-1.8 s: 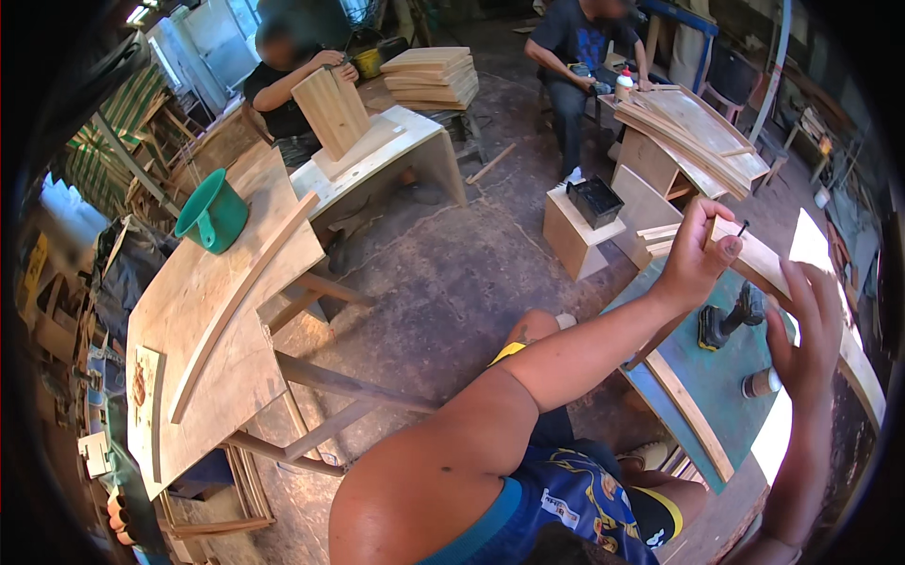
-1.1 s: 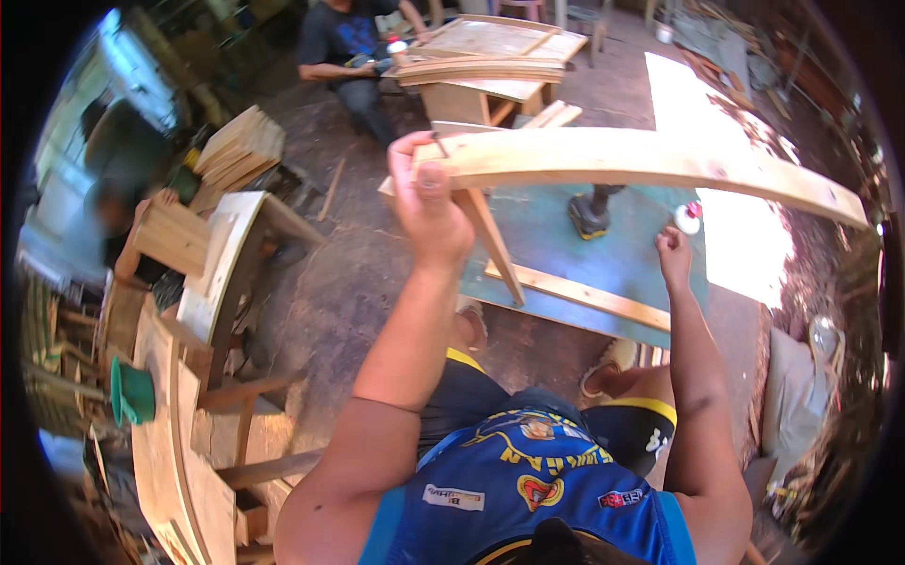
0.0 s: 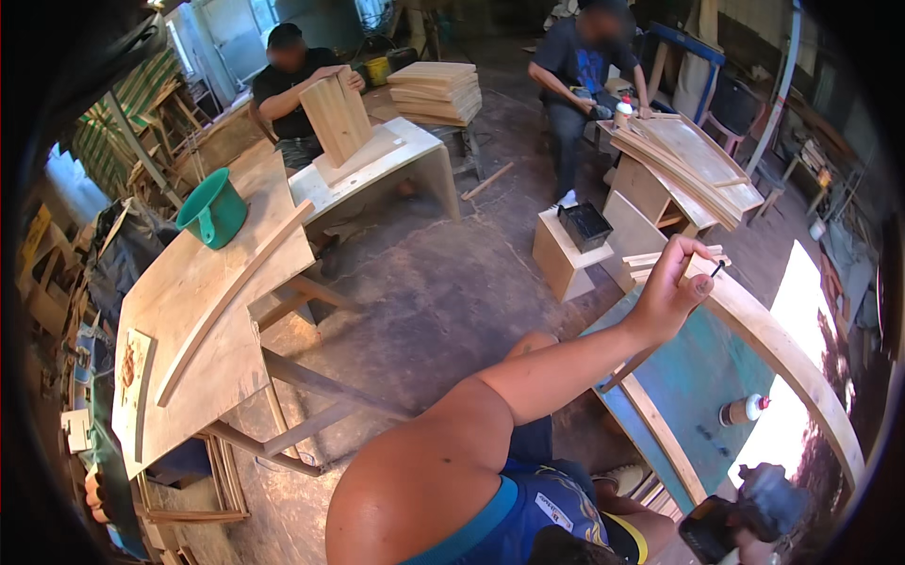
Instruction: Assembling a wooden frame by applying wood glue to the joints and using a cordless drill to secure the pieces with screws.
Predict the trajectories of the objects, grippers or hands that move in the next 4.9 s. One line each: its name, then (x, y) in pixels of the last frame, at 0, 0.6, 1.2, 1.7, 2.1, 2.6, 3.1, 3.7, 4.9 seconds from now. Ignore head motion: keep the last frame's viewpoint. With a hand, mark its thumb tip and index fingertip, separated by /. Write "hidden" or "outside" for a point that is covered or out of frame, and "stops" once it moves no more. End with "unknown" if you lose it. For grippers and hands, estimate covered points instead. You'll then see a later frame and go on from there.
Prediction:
L-shaped wooden frame of curved slats: (778, 343) (768, 366) (766, 371) (763, 373) (765, 384) (768, 390) (766, 387) (697, 430) (502, 344)
cordless drill: (749, 514) (871, 307) (869, 274) (869, 265) (866, 262) (859, 246) (850, 239) (793, 332) (736, 462)
left hand: (707, 280)/(706, 258) (712, 308)/(711, 274) (713, 327)/(713, 284) (710, 329)/(713, 288) (723, 343)/(724, 299) (737, 339)/(736, 309) (738, 338)/(737, 309) (684, 408)/(683, 381) (633, 436)/(645, 396)
right hand: (737, 506)/(759, 468) (841, 374)/(853, 308) (853, 329)/(854, 281) (853, 324)/(851, 281) (853, 329)/(850, 290) (839, 374)/(837, 337) (829, 387)/(826, 357) (809, 404)/(805, 371) (732, 449)/(744, 434)

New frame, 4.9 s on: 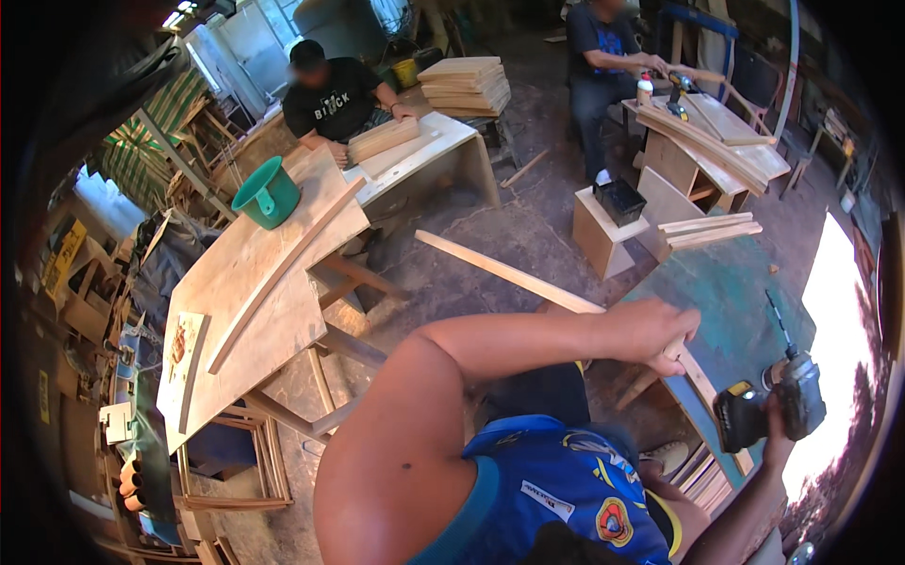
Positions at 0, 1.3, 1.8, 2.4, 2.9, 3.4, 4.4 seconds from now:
L-shaped wooden frame of curved slats: (544, 290) (568, 320) (558, 320) (550, 317) (544, 316) (542, 317) (555, 308)
cordless drill: (778, 403) (747, 338) (743, 339) (743, 339) (743, 339) (743, 339) (752, 339)
left hand: (674, 375)/(682, 335) (626, 399)/(635, 377) (612, 399)/(633, 373) (606, 385)/(606, 370) (609, 391)/(618, 361) (620, 396)/(626, 364) (609, 389)/(622, 368)
right hand: (773, 398)/(784, 384) (727, 356)/(746, 350) (605, 400)/(619, 384) (611, 387)/(625, 372) (607, 383)/(618, 370) (607, 386)/(620, 368) (744, 336)/(753, 334)

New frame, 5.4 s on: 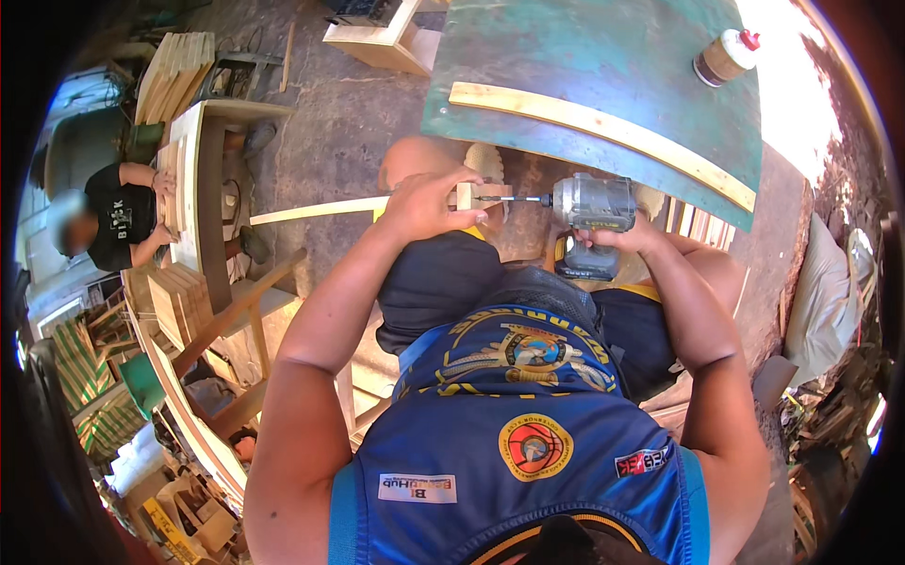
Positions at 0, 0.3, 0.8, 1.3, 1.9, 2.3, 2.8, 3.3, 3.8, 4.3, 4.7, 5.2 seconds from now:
cordless drill: (591, 215) (588, 215) (585, 214) (587, 213) (590, 211) (590, 213) (589, 215) (583, 226) (579, 222) (572, 220) stops
left hand: (480, 219)/(475, 181) (463, 222)/(462, 190) (452, 210)/(444, 187) (451, 207)/(432, 184) (448, 202)/(446, 192) (446, 200)/(444, 196) (446, 204)/(444, 199) (441, 207)/(441, 203) (437, 211)/(436, 206) stops
right hand: (583, 238)/(579, 224) (579, 239)/(575, 227) (576, 234)/(572, 223) (576, 233)/(572, 222) (579, 232)/(574, 218) (580, 234)/(575, 221) (580, 238)/(572, 224) (576, 249)/(560, 231) (573, 254)/(549, 227) (567, 248)/(544, 225) stops

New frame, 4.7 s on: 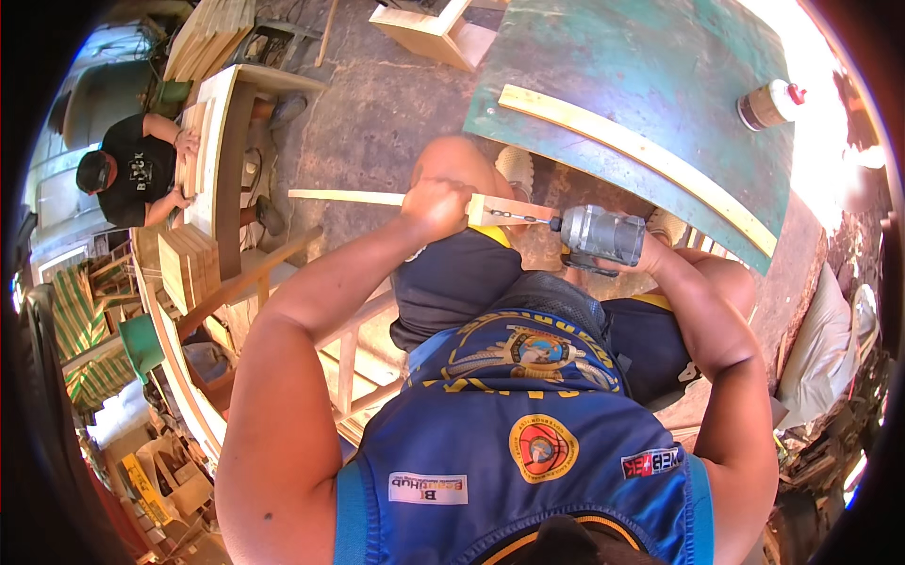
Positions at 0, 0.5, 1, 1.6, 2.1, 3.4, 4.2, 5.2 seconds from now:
L-shaped wooden frame of curved slats: (379, 198) (379, 198) (378, 203) (380, 201) (378, 200) (385, 201) (383, 173) (383, 174)
cordless drill: (601, 237) (600, 241) (599, 238) (601, 237) (596, 242) (576, 243) (597, 232) (604, 243)
left hand: (464, 209)/(466, 204) (466, 212)/(469, 204) (466, 210)/(468, 204) (470, 213)/(474, 200) (475, 212)/(472, 201) (479, 214)/(485, 207) (496, 197)/(494, 191) (475, 197)/(474, 190)
right hand: (590, 263)/(573, 238) (593, 269)/(573, 241) (594, 264)/(573, 234) (606, 254)/(594, 226) (599, 261)/(587, 225) (609, 272)/(595, 227) (608, 238)/(605, 211) (589, 256)/(580, 228)

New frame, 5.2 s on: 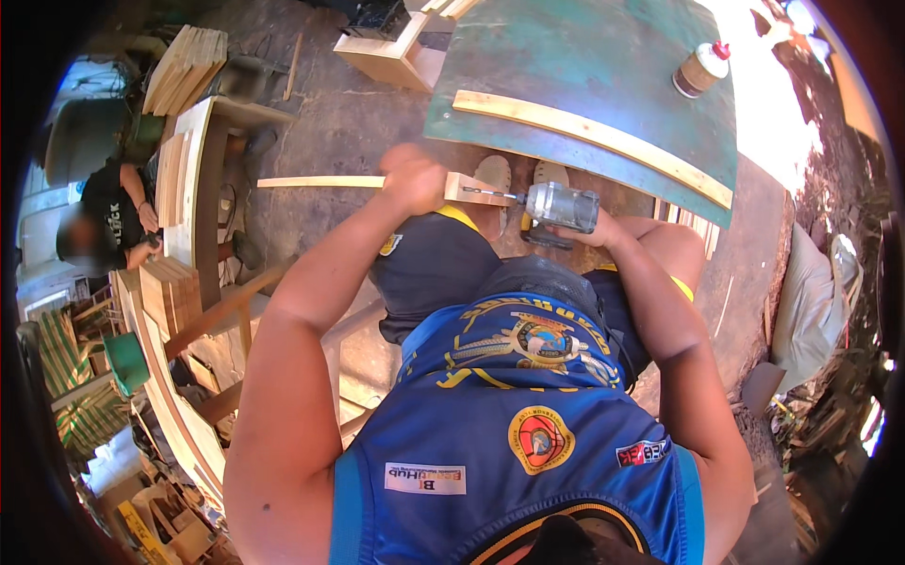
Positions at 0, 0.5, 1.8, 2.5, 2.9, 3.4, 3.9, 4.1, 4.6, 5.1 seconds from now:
L-shaped wooden frame of curved slats: (353, 181) (350, 184) (354, 198) (357, 197) (364, 197) (390, 197) (407, 161) (469, 82) (718, 95) (620, 42)
cordless drill: (560, 210) (573, 213) (563, 212) (572, 214) (638, 94) (640, 39) stops
left hand: (439, 194)/(438, 189) (457, 200)/(457, 191) (446, 206)/(446, 199) (454, 203)/(451, 196) (473, 203)/(469, 194) (513, 198)/(519, 188) (519, 179)/(515, 168) (463, 209)/(458, 195) (481, 169)/(482, 122) (430, 177)/(418, 160)
right hand: (553, 236)/(540, 211) (568, 233)/(563, 206) (563, 239)/(542, 206) (566, 239)/(557, 215) (640, 89)/(644, 73) (635, 41)/(644, 37) (573, 173)/(578, 141) (649, 166)/(658, 129) (722, 163)/(710, 111) (628, 96)/(666, 58)

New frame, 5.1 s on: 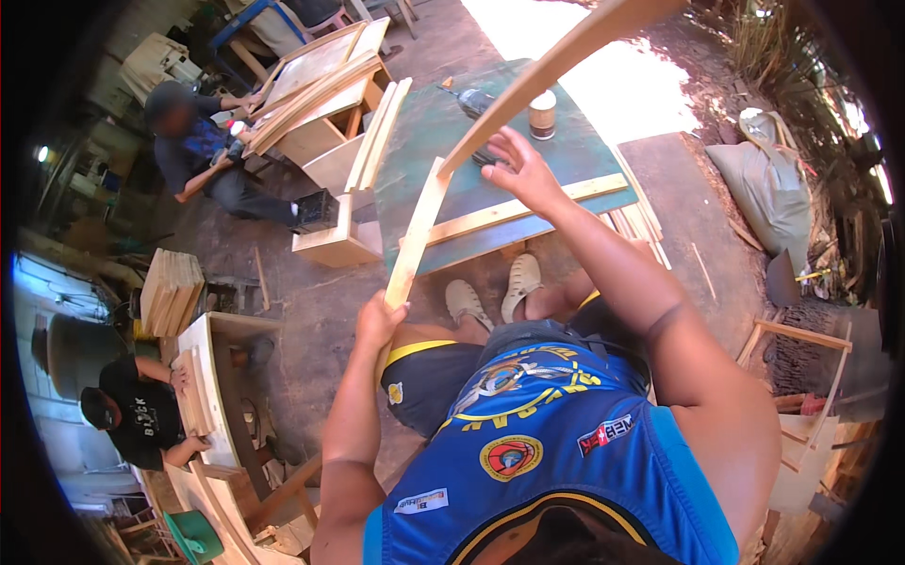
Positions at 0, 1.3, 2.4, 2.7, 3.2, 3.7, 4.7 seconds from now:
L-shaped wooden frame of curved slats: (474, 138) (411, 162) (523, 167) (401, 160) (546, 173) (496, 164) (390, 152)
left hand: (408, 306)/(394, 300) (344, 204)/(357, 202) (370, 215)/(350, 194) (375, 208)/(360, 191) (376, 201)/(369, 187) (371, 195)/(371, 180) (370, 202)/(361, 184)
right hand: (487, 170)/(495, 129) (530, 163)/(500, 146) (368, 160)/(389, 162) (390, 127)/(397, 140) (393, 160)/(384, 141) (398, 245)/(391, 229) (401, 162)/(392, 142)

